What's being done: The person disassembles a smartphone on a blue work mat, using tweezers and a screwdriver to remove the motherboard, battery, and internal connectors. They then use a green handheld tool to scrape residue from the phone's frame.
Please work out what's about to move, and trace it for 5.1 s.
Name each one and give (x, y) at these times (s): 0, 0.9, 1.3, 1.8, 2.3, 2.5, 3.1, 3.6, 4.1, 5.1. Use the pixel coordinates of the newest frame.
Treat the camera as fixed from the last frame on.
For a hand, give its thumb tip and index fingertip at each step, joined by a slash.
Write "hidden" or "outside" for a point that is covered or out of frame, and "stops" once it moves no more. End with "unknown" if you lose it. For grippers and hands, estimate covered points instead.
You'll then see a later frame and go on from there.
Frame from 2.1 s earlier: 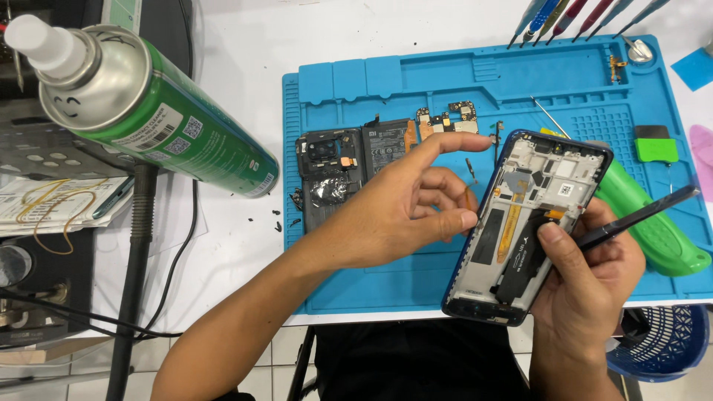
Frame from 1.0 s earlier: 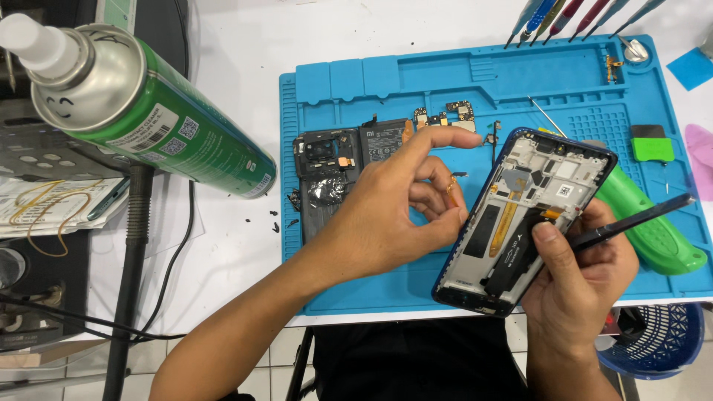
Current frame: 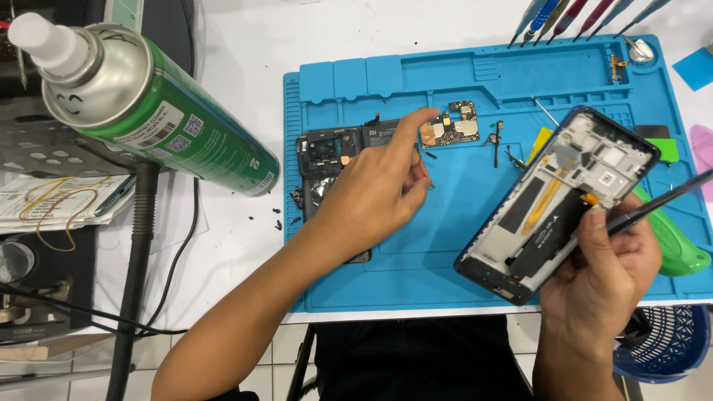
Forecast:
blue-edged smartphone frame: (556, 205) (572, 220) (535, 231) (516, 245) (522, 240) (497, 213) (489, 207) (512, 228) (518, 225) (532, 237)
metal tweezers: (660, 202) outside (659, 224) (622, 214) (637, 223) (597, 200) (590, 204) (583, 208) stops
green-handled flat metal scraper: (660, 144) (660, 144) (660, 144) (660, 144) (660, 144) (660, 144) (660, 144) (655, 143) (685, 184) (569, 229)
thin flex cable: (428, 173) (475, 167) stops
left hand: (424, 190)/(438, 120) (487, 164)/(498, 119) (519, 231)/(505, 231) (508, 247)/(492, 246) (506, 232)/(472, 242) (496, 223)/(493, 202) (467, 219)/(477, 193) (460, 228)/(493, 222) (480, 226)/(492, 221) (507, 251)/(543, 234)
right hand: (592, 215)/(605, 191) (618, 227)/(617, 196) (567, 237)/(565, 207) (550, 235)/(537, 204) (552, 250)/(555, 215) (536, 238)/(527, 196) (540, 231)/(546, 215) (641, 163)/(651, 133) (704, 183)/(685, 174) (570, 229)/(545, 231)

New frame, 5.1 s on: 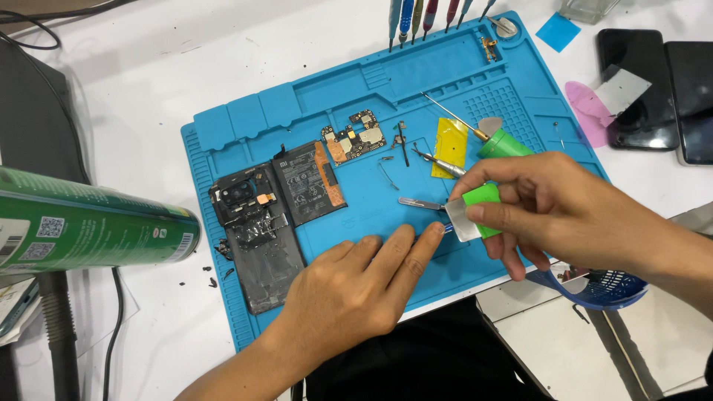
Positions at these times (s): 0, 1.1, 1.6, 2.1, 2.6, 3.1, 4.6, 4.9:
blue-edged smartphone frame: (429, 238) (432, 241) (425, 227) stops
green-handled flat metal scraper: (475, 213) (478, 216) (537, 132) (448, 174) (446, 175) (452, 174) (464, 74) (424, 89)
left hand: (411, 258)/(438, 232) (414, 259)/(438, 235) (388, 236)/(409, 222) (388, 232)/(404, 218) (388, 235)/(404, 221) (389, 234)/(405, 220) (383, 235)/(407, 223) (387, 231)/(405, 216)
right hand: (466, 218)/(450, 223) (469, 217)/(462, 234) (542, 165)/(511, 175) (441, 222)/(438, 215) (439, 220)/(440, 219) (437, 211)/(440, 218) (448, 118)/(451, 119) (436, 131)/(430, 133)

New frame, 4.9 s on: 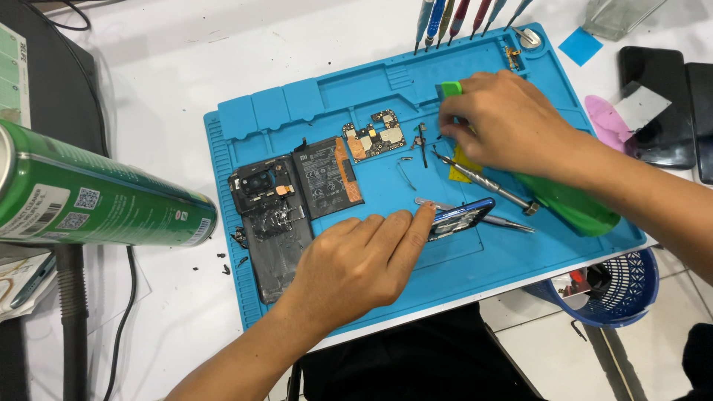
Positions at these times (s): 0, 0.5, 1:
green-handled flat metal scraper: (450, 92) (525, 56) (603, 141)
left hand: (410, 227)/(429, 213) (419, 230)/(426, 214) (396, 221)/(418, 207)
right hand: (458, 134)/(451, 136) (511, 98)/(488, 100) (600, 161)/(598, 108)

